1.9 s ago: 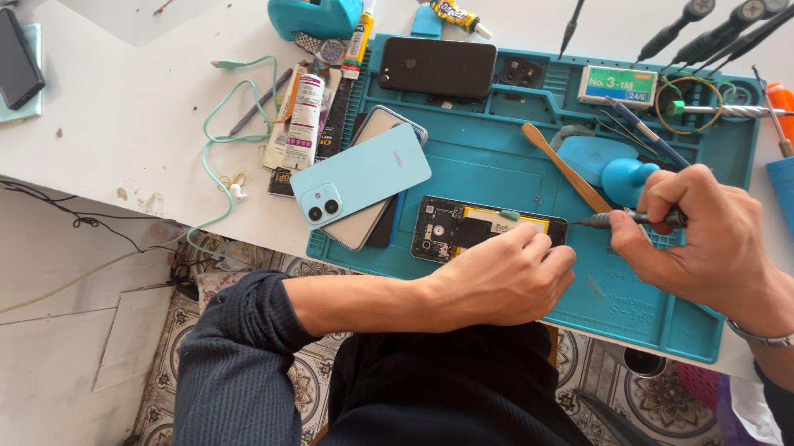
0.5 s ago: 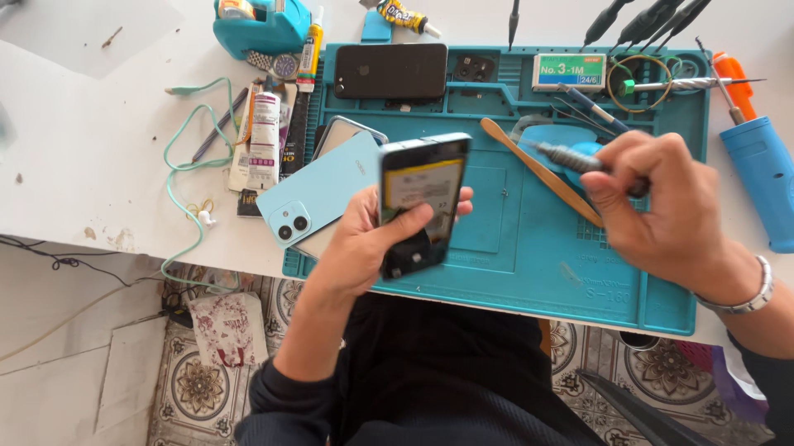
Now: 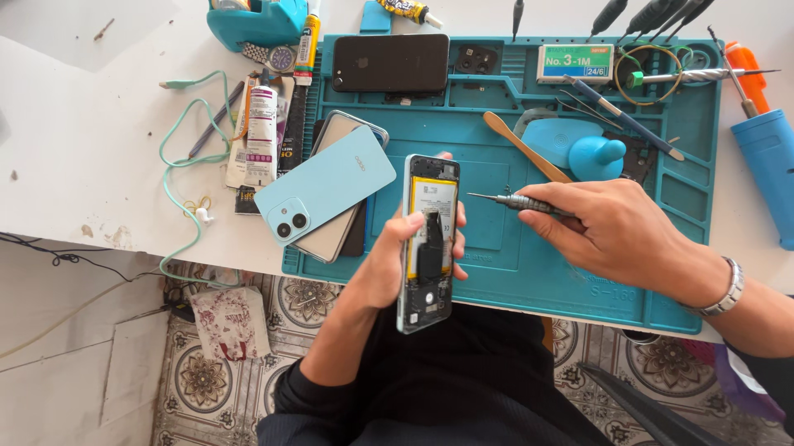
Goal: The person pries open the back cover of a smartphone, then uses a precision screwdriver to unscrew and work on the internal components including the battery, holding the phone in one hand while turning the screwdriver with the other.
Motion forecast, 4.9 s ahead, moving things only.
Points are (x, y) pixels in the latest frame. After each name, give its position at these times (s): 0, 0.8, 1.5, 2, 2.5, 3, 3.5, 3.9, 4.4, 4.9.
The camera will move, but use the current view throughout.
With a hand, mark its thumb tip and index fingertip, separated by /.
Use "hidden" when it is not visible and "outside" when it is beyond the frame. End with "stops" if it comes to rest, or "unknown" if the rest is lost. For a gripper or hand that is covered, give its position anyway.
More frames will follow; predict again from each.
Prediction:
opened smartphone with exposed battery: (429, 243) (437, 247) (438, 248) (440, 254) (441, 255) (474, 270) (472, 273) (440, 250) (430, 250) (428, 258)
grey precision screwdriver: (533, 206) (530, 197) (531, 196) (528, 197) (532, 194) (542, 204) (537, 212) (528, 201) (545, 181) (531, 194)
left hand: (419, 215)/(438, 158) (428, 222)/(467, 214) (432, 225)/(468, 215) (426, 220)/(467, 208) (431, 223)/(466, 210) (466, 240)/(500, 219) (467, 241)/(507, 225) (417, 219)/(463, 192) (394, 213)/(462, 197) (391, 220)/(466, 210)
right hand: (527, 223)/(522, 197) (527, 213)/(525, 190) (529, 215)/(526, 190) (524, 210)/(528, 188) (530, 212)/(538, 178) (516, 217)/(519, 194) (511, 221)/(516, 200) (519, 212)/(521, 189) (534, 203)/(543, 168) (533, 213)/(524, 178)

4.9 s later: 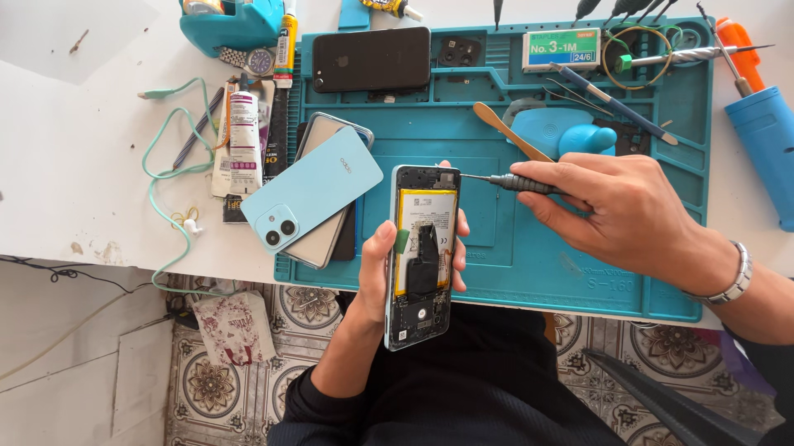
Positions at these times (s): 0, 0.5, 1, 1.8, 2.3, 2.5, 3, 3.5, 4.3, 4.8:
opened smartphone with exposed battery: (423, 255) (445, 263) (439, 255) (435, 256) (437, 257) (437, 257) (440, 258) (436, 256) (437, 256) (445, 253)
grey precision screwdriver: (524, 185) (541, 189) (536, 184) (536, 176) (532, 184) (532, 184) (531, 186) (530, 177) (528, 184) (538, 183)
left hand: (382, 219)/(459, 204) (433, 232)/(475, 223) (418, 223)/(470, 224) (406, 224)/(465, 214) (407, 227)/(466, 218) (409, 227)/(466, 219) (416, 231)/(467, 215) (409, 226)/(464, 210) (410, 227)/(466, 213) (431, 221)/(472, 209)
right hand: (527, 203)/(516, 168) (529, 201)/(537, 177) (532, 206)/(550, 141) (532, 197)/(543, 174) (525, 204)/(534, 178) (526, 204)/(533, 181) (520, 220)/(551, 131) (527, 197)/(537, 173) (523, 203)/(531, 177) (537, 205)/(551, 150)

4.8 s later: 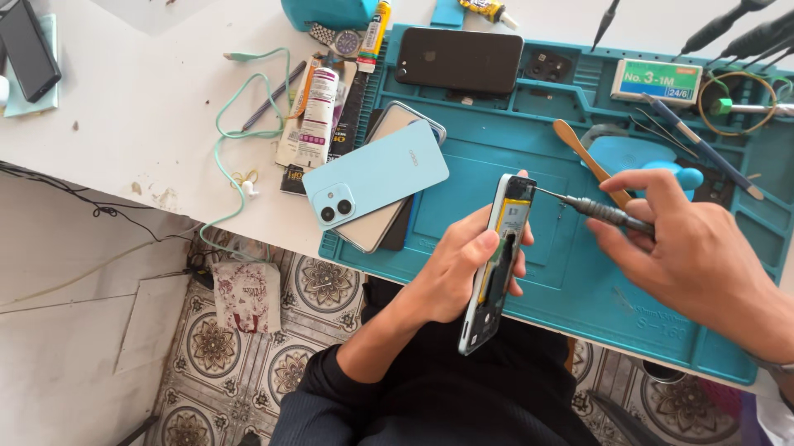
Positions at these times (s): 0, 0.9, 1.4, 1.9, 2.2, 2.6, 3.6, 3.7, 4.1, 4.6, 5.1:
opened smartphone with exposed battery: (496, 263) (502, 267) (498, 267) (487, 255) (492, 253) (512, 251) (510, 256) (510, 255) (500, 256) stops
grey precision screwdriver: (600, 212) (617, 210) (611, 212) (622, 204) (624, 208) (625, 209) (617, 216) (621, 214) (612, 210) (596, 216) (592, 217)
left hand: (491, 229)/(530, 225) (500, 234)/(537, 229) (492, 230)/(535, 215) (467, 215)/(519, 198) (474, 208)/(516, 177) (503, 208)/(540, 179) (508, 216)/(537, 178) (510, 216)/(536, 178) (490, 221)/(520, 166) stops
right hand: (594, 234)/(623, 181) (601, 240)/(649, 178) (611, 227)/(633, 175) (608, 219)/(632, 209) (608, 221)/(626, 210) (606, 220)/(626, 213) (594, 209)/(613, 221) (599, 207)/(622, 227) (591, 218)/(613, 208) (585, 231)/(603, 209) (583, 234)/(602, 211)

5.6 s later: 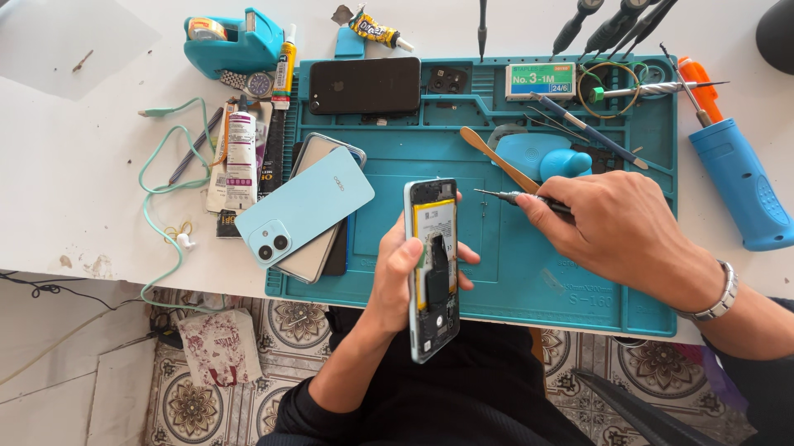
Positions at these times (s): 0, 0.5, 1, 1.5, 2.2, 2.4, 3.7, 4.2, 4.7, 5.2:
opened smartphone with exposed battery: (432, 268) (436, 265) (438, 261) (426, 264) (442, 265) (431, 264) (425, 269) (407, 257) (441, 283) (405, 248)
grey precision screwdriver: (536, 202) (540, 211) (546, 217) (553, 214) (553, 223) (558, 216) (559, 208) (559, 208) (560, 208) (541, 213)
left hand: (414, 236)/(451, 196) (402, 219)/(476, 197) (412, 208)/(481, 199) (397, 210)/(469, 201) (417, 214)/(482, 201) (404, 212)/(472, 199) (408, 227)/(454, 203) (386, 212)/(436, 218) (427, 244)/(470, 219) (377, 221)/(422, 176)
right hand: (522, 204)/(547, 210) (521, 213)/(541, 216) (521, 225)/(553, 220) (532, 221)/(567, 215) (533, 232)/(571, 224) (538, 225)/(577, 222) (541, 217)/(569, 212) (542, 217)/(572, 212) (543, 216)/(570, 212) (532, 227)/(555, 210)

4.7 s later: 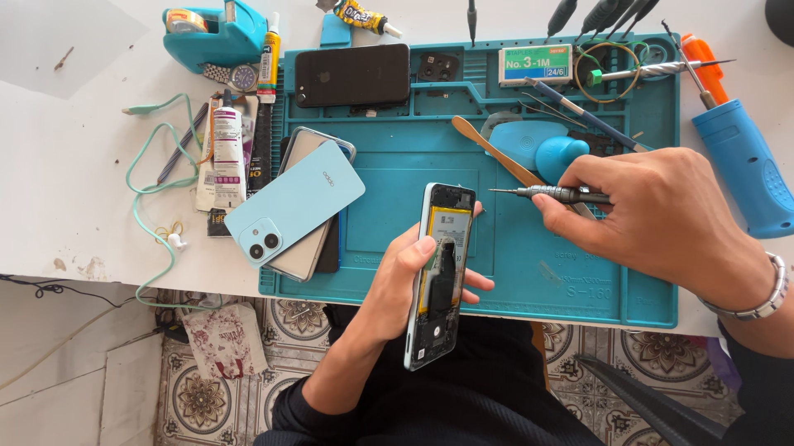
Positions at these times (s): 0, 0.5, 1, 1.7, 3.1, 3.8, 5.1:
opened smartphone with exposed battery: (440, 275) (403, 240) (357, 225) (360, 234) (377, 254) stops
grey precision screwdriver: (562, 195) (543, 200) (503, 233) (500, 240) (499, 234) stops
bamboo toothbrush: (509, 164) (509, 164) (509, 164) (509, 164) (503, 172) (492, 180) (496, 182)
left hand: (424, 236)/(470, 208) (373, 214)/(420, 165) (327, 231)/(329, 154) (360, 234)/(348, 172) (415, 255)/(380, 205) (410, 253)/(378, 203) (409, 250)/(376, 197)
right hand: (544, 204)/(573, 199) (534, 216)/(557, 197) (496, 254)/(507, 223) (485, 258)/(501, 233) (504, 248)/(496, 205) (491, 250)/(495, 221) (490, 251)/(498, 203)

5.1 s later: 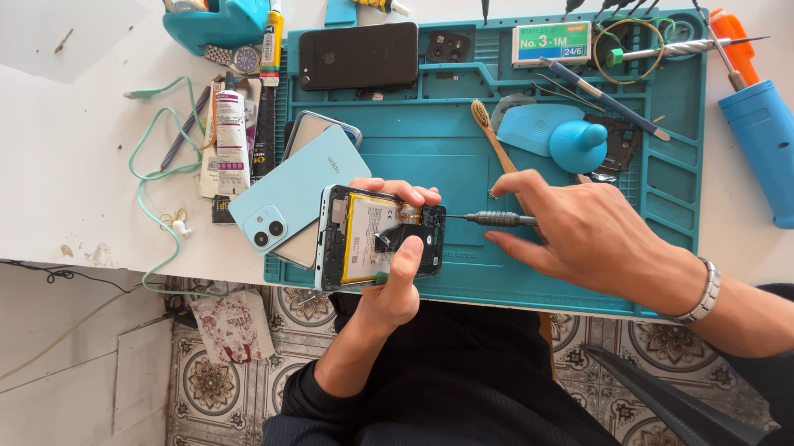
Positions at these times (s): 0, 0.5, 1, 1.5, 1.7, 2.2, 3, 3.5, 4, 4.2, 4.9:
opened smartphone with exposed battery: (381, 238) (382, 236) (375, 229) (379, 222) (384, 225) (400, 222) (392, 217) (393, 215) stops
grey precision screwdriver: (506, 219) (505, 215) (503, 217) (501, 219) (501, 219) (507, 217) (502, 217) (504, 216) (520, 191) (508, 212) (542, 183)
left hand: (418, 237)/(384, 182) (417, 237)/(385, 180) (382, 226)/(387, 172) (377, 218)/(385, 157) (405, 232)/(391, 155) (448, 254)/(400, 154) (439, 248)/(395, 148) (440, 248)/(399, 149) (433, 243)/(392, 146) stops
right hand: (500, 239)/(509, 189) (503, 234)/(501, 197) (500, 235)/(502, 205) (495, 235)/(500, 207) (497, 234)/(502, 208) (504, 238)/(512, 175) (504, 244)/(524, 175) (518, 228)/(521, 165) (515, 201)/(524, 176) (502, 230)/(512, 200) (526, 193)/(547, 179)

